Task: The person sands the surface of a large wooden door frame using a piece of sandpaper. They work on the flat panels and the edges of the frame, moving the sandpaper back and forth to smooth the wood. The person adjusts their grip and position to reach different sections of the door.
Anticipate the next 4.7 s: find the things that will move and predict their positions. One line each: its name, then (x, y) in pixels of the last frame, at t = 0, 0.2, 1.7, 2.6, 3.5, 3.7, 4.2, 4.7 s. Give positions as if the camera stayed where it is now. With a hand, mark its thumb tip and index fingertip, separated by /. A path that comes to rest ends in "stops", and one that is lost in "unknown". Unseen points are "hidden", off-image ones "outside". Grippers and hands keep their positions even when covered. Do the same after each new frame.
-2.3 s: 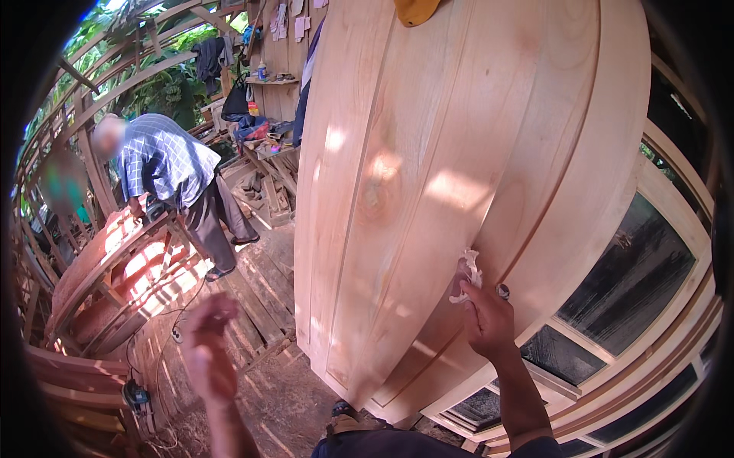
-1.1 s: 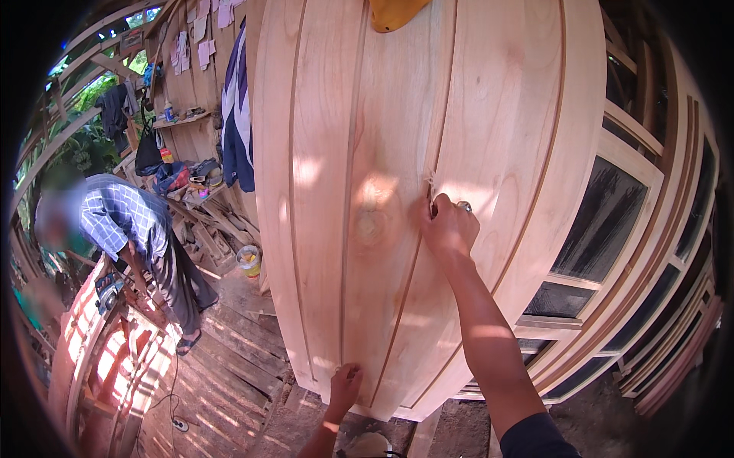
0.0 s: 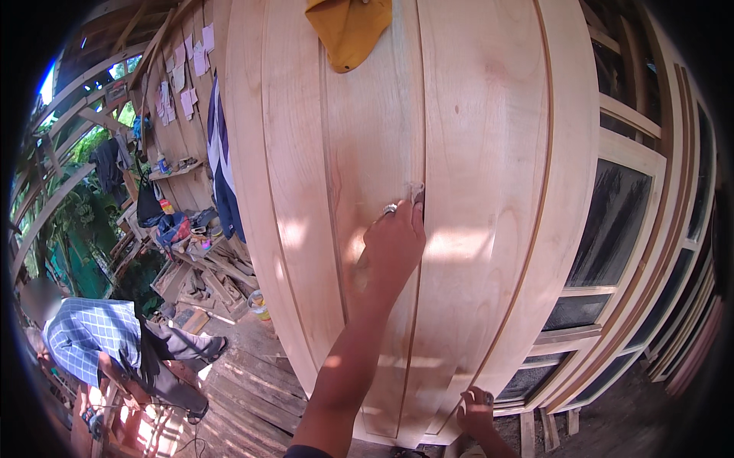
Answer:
small folded piece of sandpaper: (417, 194) (418, 184) (418, 183) (412, 295) (417, 250) (422, 183) (414, 113) (413, 208)
left hand: (418, 205)/(406, 214) (415, 191)/(405, 203) (421, 189)/(414, 204) (414, 299)/(408, 306) (419, 258)/(413, 265) (426, 193)/(418, 205) (419, 122)/(410, 122) (417, 214)/(411, 211)
right hand: (461, 408)/(465, 395) (468, 453)/(476, 441) (479, 438)/(485, 431) (486, 441)/(490, 435) (489, 443)/(494, 435) (488, 434)/(492, 427) (486, 424)/(490, 419) (488, 437)/(492, 435)

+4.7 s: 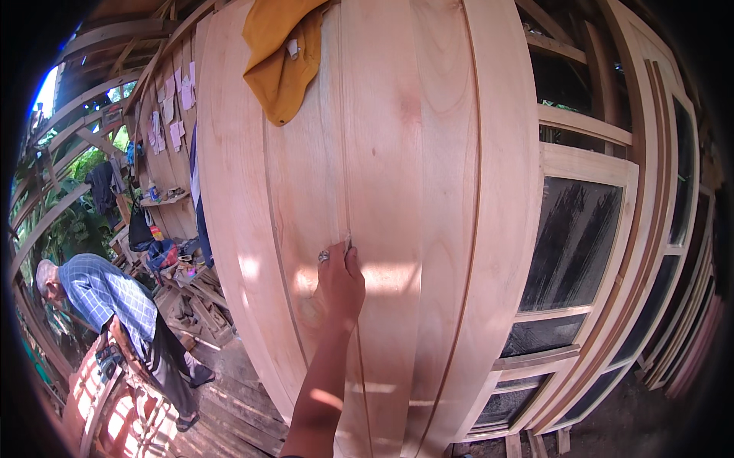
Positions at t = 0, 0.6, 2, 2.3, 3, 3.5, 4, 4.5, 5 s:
small folded piece of sandpaper: (349, 244) (359, 346) (365, 379) (362, 366) (366, 361) (362, 358) (364, 364) (364, 381) (363, 370)
left hand: (351, 250)/(347, 247) (362, 358)/(359, 350) (364, 386)/(365, 383) (362, 374)/(360, 372) (364, 371)/(364, 367) (358, 366)/(359, 359) (363, 372)/(363, 368) (365, 385)/(363, 382) (362, 375)/(362, 372)
right hand: outside/(469, 457) outside outside outside outside stops

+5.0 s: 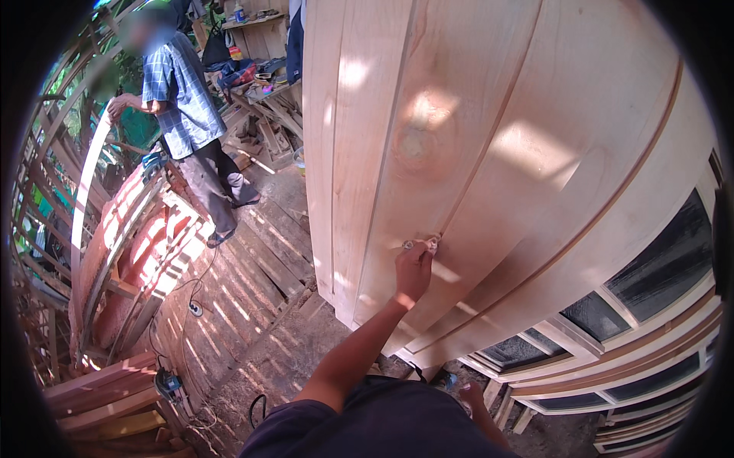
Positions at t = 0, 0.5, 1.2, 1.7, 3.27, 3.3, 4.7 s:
crumpled piece of sandpaper: (464, 388) (461, 391) (457, 395) (465, 394) (466, 406) (466, 406) hidden
small folded piece of sandpaper: (432, 243) (453, 184) (441, 199) (396, 295) (411, 272) (415, 272) (394, 264)
left hand: (429, 248)/(431, 244) (454, 194)/(450, 189) (440, 204)/(439, 198) (398, 292)/(399, 290) (407, 275)/(406, 270) (409, 274)/(409, 270) (398, 258)/(389, 257)
right hand: (460, 389)/(463, 387) (455, 393)/(459, 392) (452, 398)/(454, 395) (460, 395)/(462, 393) (459, 405)/(463, 402) (458, 405)/(462, 403) (446, 398)/(447, 395)

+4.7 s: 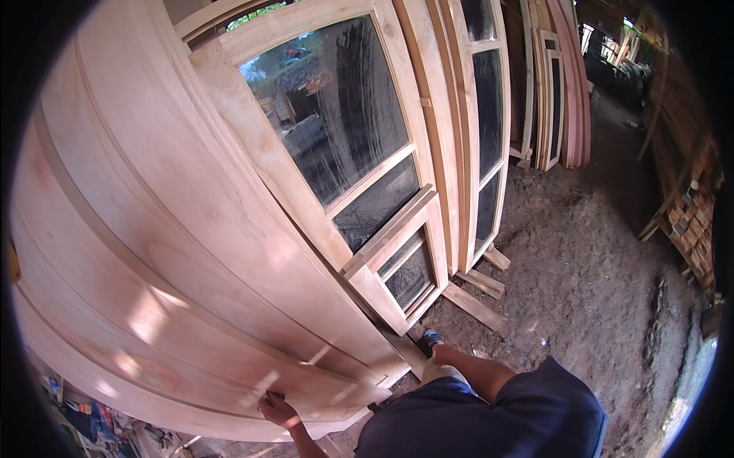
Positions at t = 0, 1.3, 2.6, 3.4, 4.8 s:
left hand: (269, 391)/(268, 396) (276, 384)/(273, 386) (273, 386)/(271, 387) (353, 405)/(352, 407) (524, 213)/(516, 212)
right hand: (435, 360)/(434, 356) (432, 363)/(435, 356) (433, 357)/(431, 353) (476, 364)/(474, 358) (535, 240)/(537, 237)

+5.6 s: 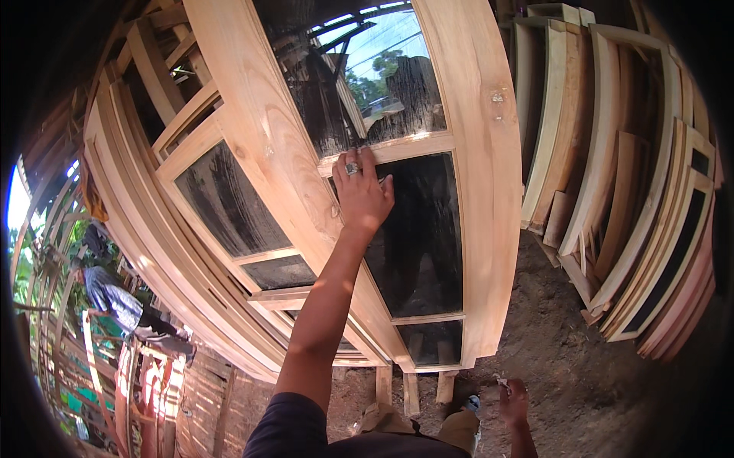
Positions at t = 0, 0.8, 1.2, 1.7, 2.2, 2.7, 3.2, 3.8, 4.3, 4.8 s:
crumpled piece of sandpaper: (501, 381) (538, 372) (510, 338) (363, 146) (363, 148) (367, 147) (358, 152) (415, 136) (437, 138) (421, 137)
left hand: (388, 178)/(365, 147) (365, 176)/(337, 155) (392, 212)/(378, 175) (399, 443)/(384, 443) (383, 419)/(377, 420) (403, 432)/(401, 436) (410, 424)/(410, 429) (396, 415)/(393, 417) (397, 411)/(392, 413) (392, 401)/(387, 404)
right hand: (502, 389)/(504, 385) (537, 377)/(541, 370) (520, 340)/(520, 338) (379, 141)/(379, 137) (379, 139)/(375, 137) (387, 138)/(384, 136) (373, 144)/(372, 143) (435, 138)/(420, 129) (450, 137)/(436, 131) (429, 135)/(423, 132)

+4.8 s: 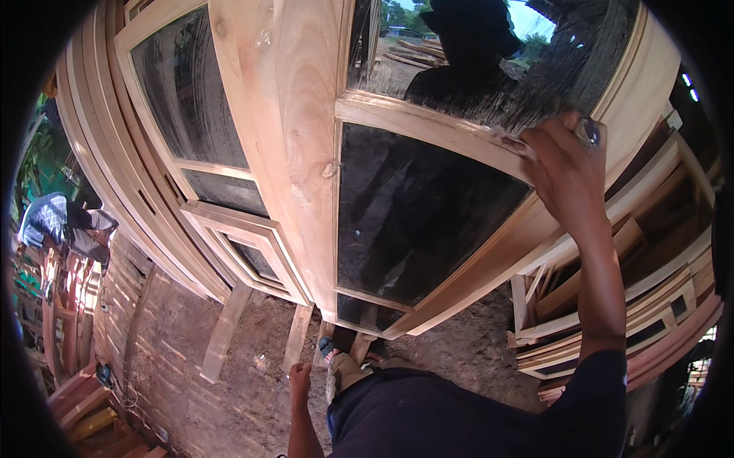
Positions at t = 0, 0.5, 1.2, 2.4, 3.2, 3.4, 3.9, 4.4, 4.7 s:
crumpled piece of sandpaper: (513, 143) (391, 93) (363, 94) (459, 124) (374, 96) (415, 109) (355, 97) (419, 109) (545, 168)
left hand: (309, 364)/(303, 362) (321, 358)/(314, 357) (324, 350)/(317, 347) (327, 358)/(321, 357) (325, 376)/(324, 375) (330, 366)/(325, 367) stops
right hand: (524, 149)/(522, 142) (414, 92)/(414, 94) (400, 88)/(400, 87) (478, 130)/(478, 128) (406, 103)/(398, 106) (439, 109)/(430, 111) (389, 97)/(380, 99) (435, 109)/(430, 106) (556, 178)/(547, 162)

